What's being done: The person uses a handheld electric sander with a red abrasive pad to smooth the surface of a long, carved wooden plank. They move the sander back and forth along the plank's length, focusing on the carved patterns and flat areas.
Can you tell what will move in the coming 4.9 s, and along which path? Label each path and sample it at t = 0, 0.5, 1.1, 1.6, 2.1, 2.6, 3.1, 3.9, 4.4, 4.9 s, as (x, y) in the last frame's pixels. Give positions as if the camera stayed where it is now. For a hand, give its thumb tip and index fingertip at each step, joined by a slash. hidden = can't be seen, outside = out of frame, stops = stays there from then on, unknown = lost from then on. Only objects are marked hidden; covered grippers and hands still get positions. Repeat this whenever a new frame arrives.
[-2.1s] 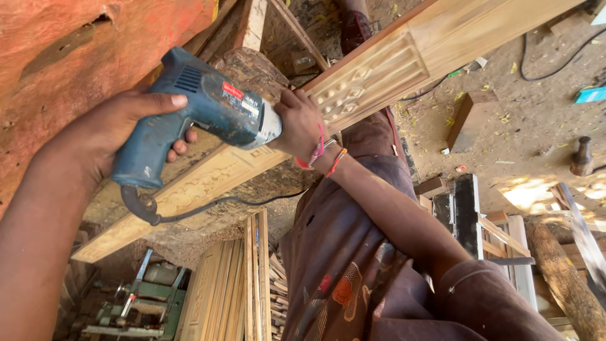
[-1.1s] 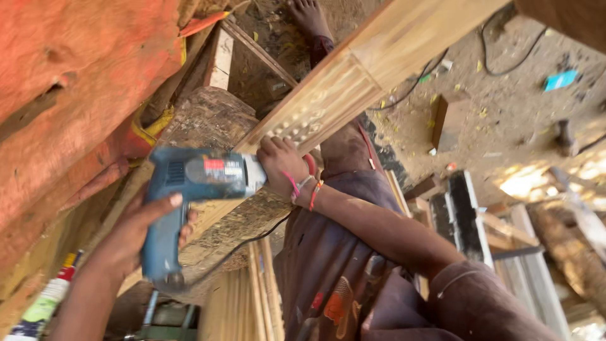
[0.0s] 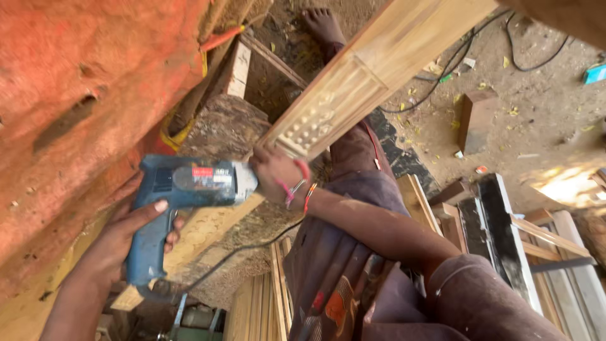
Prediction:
blue electric drill sander with red abrasive wheel: (194, 183) (185, 197) (182, 208) (194, 189) (189, 204) (195, 210) (195, 204) (191, 211) (207, 223) (236, 246)
left hand: (162, 208)/(168, 191) (158, 222)/(164, 209) (158, 233)/(160, 217) (167, 227)/(175, 210) (165, 240)/(166, 214) (169, 237)/(177, 220) (168, 231)/(168, 206) (161, 242)/(158, 218) (181, 270)/(182, 245) (247, 287)/(242, 274)
right hand: (254, 181)/(254, 168) (242, 194)/(242, 181) (236, 200)/(238, 187) (258, 188)/(257, 176) (243, 191)/(244, 176) (258, 193)/(253, 180) (251, 185)/(251, 171) (238, 201)/(236, 187) (261, 205)/(256, 194) (257, 203)/(250, 195)

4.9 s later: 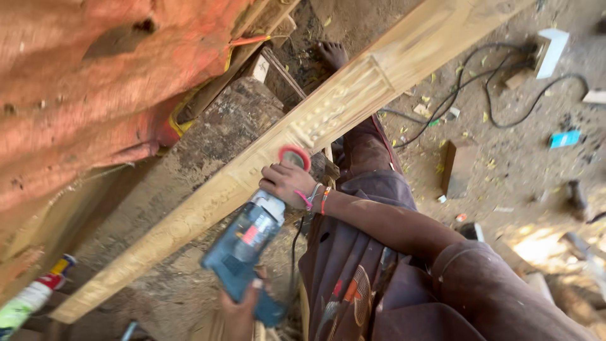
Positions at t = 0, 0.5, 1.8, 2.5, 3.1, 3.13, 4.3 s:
blue electric drill sander with red abrasive wheel: (248, 237) (305, 223) (322, 213) (323, 211) (334, 212) (330, 210) (325, 211)
left hand: (259, 281)/(253, 269) (321, 261)/(301, 250) (349, 246)/(332, 236) (349, 235)/(337, 233) (361, 237)/(340, 231) (361, 238)/(339, 232) (343, 237)/(327, 235)
right hand: (269, 193)/(263, 184) (300, 170)/(295, 158) (287, 194)/(293, 193) (286, 191)/(293, 190) (297, 195)/(300, 192) (295, 196)/(299, 193) (286, 188)/(289, 192)

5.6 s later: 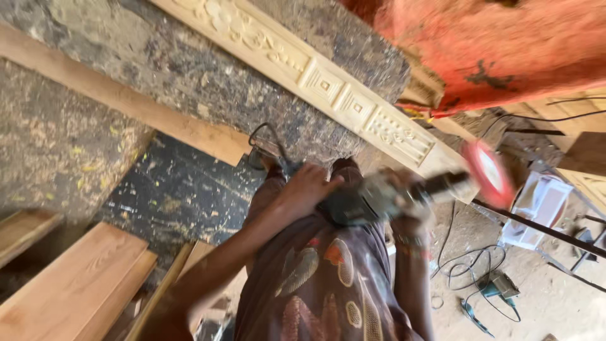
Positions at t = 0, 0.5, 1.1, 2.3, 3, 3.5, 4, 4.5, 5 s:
blue electric drill sander with red abrasive wheel: (369, 201) (342, 296) outside (171, 232) (276, 143) (252, 127) (237, 103) (239, 70) (258, 42)
left hand: (320, 187)/(341, 171) (315, 249)/(324, 246) (210, 300)/(224, 301) (124, 232)/(148, 211) (245, 174)/(249, 161) (197, 136)/(211, 131) (195, 106)/(210, 121) (199, 64)/(216, 83) (210, 37)/(228, 57)
right hand: (399, 200)/(398, 180) (354, 333)/(369, 322) outside (192, 218)/(209, 215) (295, 107)/(299, 113) (291, 122)/(285, 126) (274, 108)/(272, 101) (275, 66)/(283, 79) (289, 49)/(296, 64)

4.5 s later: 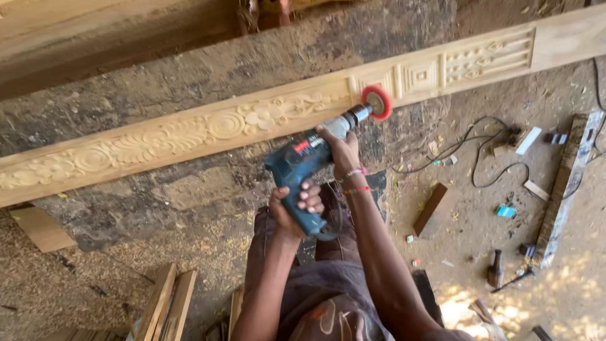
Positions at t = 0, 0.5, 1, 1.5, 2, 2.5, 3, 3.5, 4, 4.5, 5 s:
blue electric drill sander with red abrasive wheel: (303, 156) (295, 126) (383, 141) (380, 161) (366, 171) (388, 157) (406, 147) (349, 119) (339, 139) (360, 166) (349, 158)
left hand: (285, 188)/(303, 184) (273, 165)/(293, 162) (374, 213)/(370, 196) (346, 197)/(347, 173) (332, 197)/(335, 170) (359, 189)/(359, 171) (409, 203)/(406, 189) (328, 152)/(350, 148) (305, 155)/(327, 150) (318, 175)/(337, 169) (312, 174)/(328, 172)
right hand: (319, 125)/(329, 121) (316, 103)/(327, 100) (404, 110)/(382, 113) (382, 121)/(378, 128) (375, 120)/(371, 122) (392, 115)/(388, 118) (441, 127)/(407, 118) (395, 104)/(368, 95) (366, 104)/(351, 102) (380, 126)/(372, 124) (373, 121)/(367, 124)

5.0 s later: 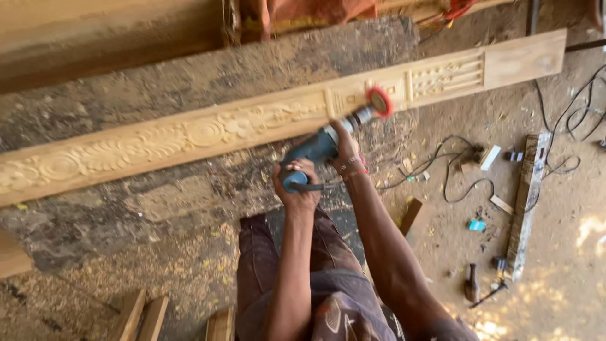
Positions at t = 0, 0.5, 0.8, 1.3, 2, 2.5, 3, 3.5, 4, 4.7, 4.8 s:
blue electric drill sander with red abrasive wheel: (314, 150) (297, 152) (308, 180) (277, 176) (317, 176) (303, 174) (313, 174) (305, 173) (315, 196) (308, 195) (299, 194)
left hand: (280, 165)/(296, 163) (255, 172)/(267, 173) (276, 204)/(295, 199) (287, 232)/(287, 215) (299, 217)/(296, 199) (300, 208)/(293, 195) (305, 213)/(297, 196) (308, 211)/(300, 198) (310, 228)/(303, 210) (298, 222)/(292, 207) (297, 225)/(291, 215)
right hand: (334, 114)/(330, 119) (315, 131)/(313, 136) (326, 150)/(317, 154) (291, 137)/(279, 140) (315, 137)/(314, 147) (295, 131)/(298, 136) (301, 133)/(306, 138) (297, 148)/(298, 145) (304, 155)/(312, 158) (299, 153)/(308, 153) (292, 156)/(300, 156)

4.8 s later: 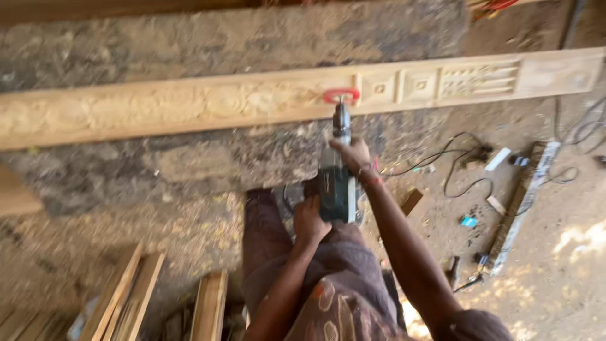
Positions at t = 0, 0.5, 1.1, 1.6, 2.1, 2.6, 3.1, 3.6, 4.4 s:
blue electric drill sander with red abrasive wheel: (336, 185) (349, 162) (360, 182) (318, 149) (308, 152) (306, 160) (310, 155) (325, 161) (340, 158)
left hand: (327, 215)/(323, 204) (340, 205)/(331, 185) (348, 218)/(345, 203) (326, 204)/(327, 186) (306, 192)/(313, 178) (301, 196)/(312, 181) (317, 201)/(321, 184) (313, 189)/(312, 179) (330, 196)/(324, 180)
right hand: (338, 145)/(344, 146) (341, 120)/(346, 126) (363, 138)/(370, 144) (335, 114)/(345, 116) (331, 112)/(347, 112) (315, 118)/(356, 110) (328, 116)/(336, 107) (324, 117)/(332, 110) (328, 121)/(338, 113)

